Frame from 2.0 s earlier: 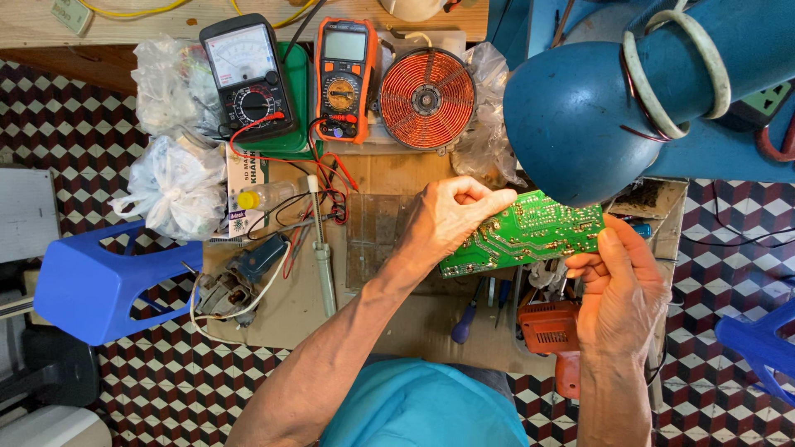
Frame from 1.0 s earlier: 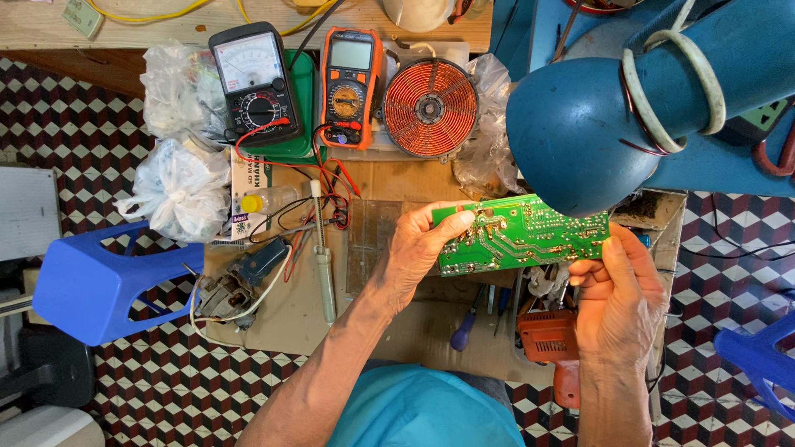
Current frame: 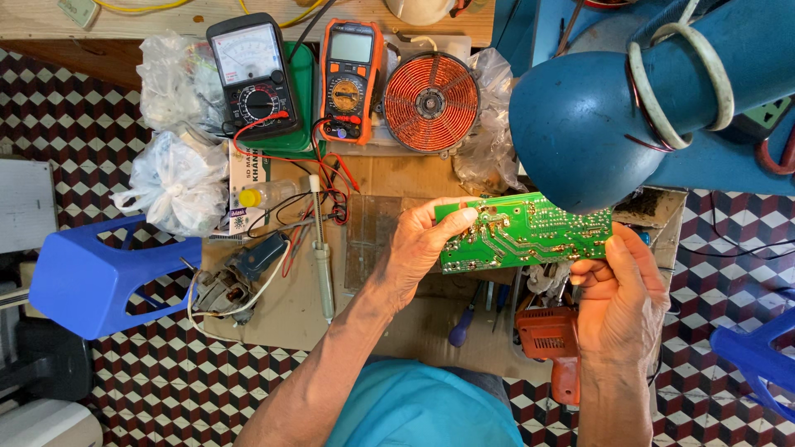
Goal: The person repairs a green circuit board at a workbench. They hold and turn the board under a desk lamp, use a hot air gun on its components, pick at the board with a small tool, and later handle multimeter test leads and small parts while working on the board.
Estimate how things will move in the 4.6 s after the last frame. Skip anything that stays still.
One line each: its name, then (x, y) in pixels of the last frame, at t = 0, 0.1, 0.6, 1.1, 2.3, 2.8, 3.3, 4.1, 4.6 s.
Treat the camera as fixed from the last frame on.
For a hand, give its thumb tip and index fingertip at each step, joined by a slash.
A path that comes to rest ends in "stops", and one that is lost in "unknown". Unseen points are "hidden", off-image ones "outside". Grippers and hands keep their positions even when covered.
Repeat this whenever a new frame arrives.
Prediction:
right hand: (616, 243)/(609, 225) (616, 243)/(611, 225) (619, 244)/(614, 227) (619, 244)/(614, 228) (633, 247)/(625, 230) (634, 247)/(627, 229) (650, 249)/(641, 229) (639, 251)/(628, 229) (634, 249)/(618, 228)

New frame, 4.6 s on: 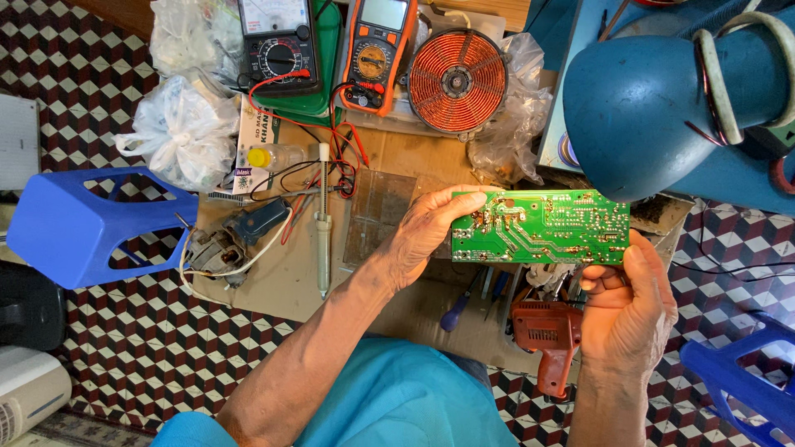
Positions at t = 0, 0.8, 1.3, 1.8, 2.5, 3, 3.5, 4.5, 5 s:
green circuit board: (539, 227) (475, 228) stops
small black component with pins: hidden hidden hidden (418, 268) (334, 185) hidden hidden (310, 119) (273, 103)
red test probe with lead: (360, 148) (360, 148) (360, 148) (360, 148) (360, 148) (360, 148) (360, 148) (360, 148) (326, 162)
left hand: (477, 199)/(500, 195) (387, 219)/(384, 215) (415, 244)/(434, 225) (409, 258)/(419, 268) (314, 179)/(323, 166) (323, 84)/(300, 59) (335, 106)/(308, 88) (320, 92)/(337, 101) (338, 159)/(356, 141)
right hand: (637, 252)/(624, 231) (587, 329)/(582, 312) (591, 412)/(569, 403) (506, 289)/(497, 289) (463, 273)/(459, 273) (453, 286)/(449, 289) (444, 278)/(440, 279) (321, 142)/(325, 125) (336, 73)/(333, 66)

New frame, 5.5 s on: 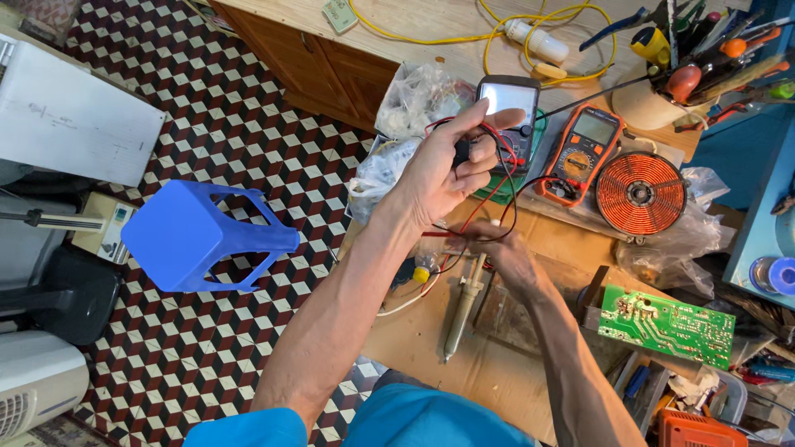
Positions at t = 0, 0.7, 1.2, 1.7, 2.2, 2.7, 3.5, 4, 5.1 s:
small black component with pins: (462, 151) (415, 269) (439, 276) (465, 283) (490, 290) (596, 307) (570, 292) (563, 277) (568, 301)
red test probe with lead: (441, 235) (690, 196) (718, 319) (643, 331) (629, 371) (632, 390) (606, 367) (577, 353) (574, 284)
black test probe with lead: hidden (701, 192) (784, 356) (634, 297) (624, 319) (627, 342) (600, 331) (561, 323) (534, 329)
small clear bottle with yellow cap: (425, 264) (425, 264) (433, 247) (443, 181) (448, 207) stops
left hand: (477, 103)/(517, 120) (427, 241)/(447, 254) (439, 265)/(418, 266) (454, 198)/(444, 197) (490, 271)/(505, 262) (587, 300)/(597, 291) (567, 298)/(568, 283) (557, 285)/(555, 267) (539, 298)/(535, 281)
right hand: (473, 239)/(459, 228) (651, 207)/(631, 190) (692, 329)/(696, 318) (631, 345)/(630, 324) (639, 352)/(614, 336) (639, 378)/(623, 357) (607, 361)/(583, 348) (571, 349)/(552, 342) (585, 324)/(576, 295)

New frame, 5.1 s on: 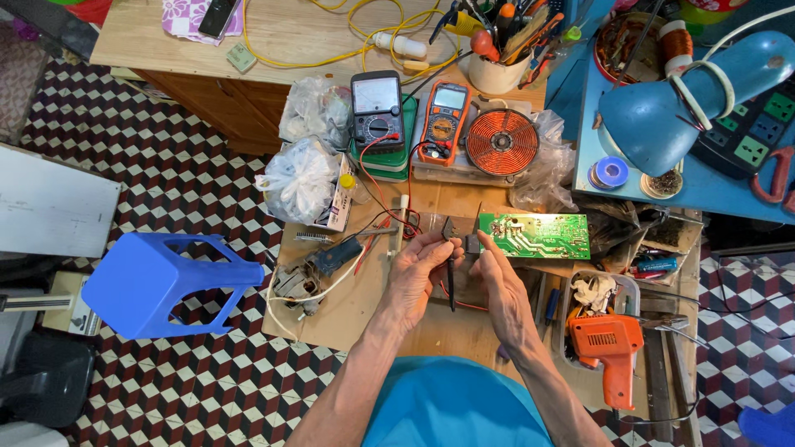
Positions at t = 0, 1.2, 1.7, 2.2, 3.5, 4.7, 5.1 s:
small black component with pins: (472, 245) (465, 243) (468, 243) (460, 260) (467, 257) (459, 261) (461, 257)
red test probe with lead: (477, 230) (480, 250) (480, 256) (487, 252) (497, 258) (477, 271) hidden
black test probe with lead: (450, 276) (462, 286) (464, 288) (433, 295) (432, 269) (437, 272) hidden
left hand: (445, 246)/(444, 235) (459, 253)/(459, 242) (464, 253)/(462, 243) (452, 263)/(460, 255) (457, 260)/(457, 256) (449, 260)/(448, 253) (450, 263)/(449, 256)
right hand: (488, 259)/(482, 240) (476, 251)/(469, 243) (481, 254)/(475, 246) (474, 257)/(473, 248) (481, 255)/(479, 258) (466, 274)/(464, 259) (463, 272)/(462, 260)

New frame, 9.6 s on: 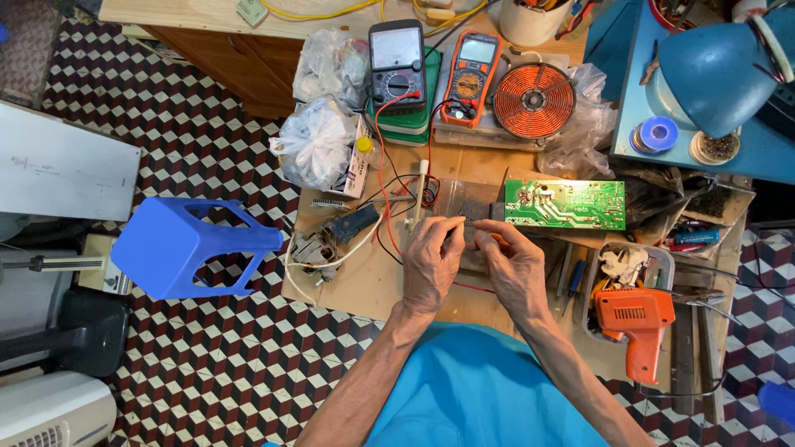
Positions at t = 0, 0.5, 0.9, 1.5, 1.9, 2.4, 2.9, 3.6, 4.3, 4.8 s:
left hand: (462, 229)/(459, 219) (464, 229)/(461, 218) (462, 230)/(461, 220) (449, 245)/(452, 233) (447, 244)/(451, 232) (453, 241)/(452, 231) (456, 235)/(457, 226) (465, 229)/(469, 221) stops
right hand: (482, 237)/(475, 226) (482, 237)/(477, 227) (485, 237)/(479, 227) (472, 234)/(463, 222) (473, 235)/(470, 226) (475, 232)/(468, 223) (480, 230)/(475, 221) (488, 229)/(484, 220) (496, 221)/(492, 213) (493, 223)/(488, 216)

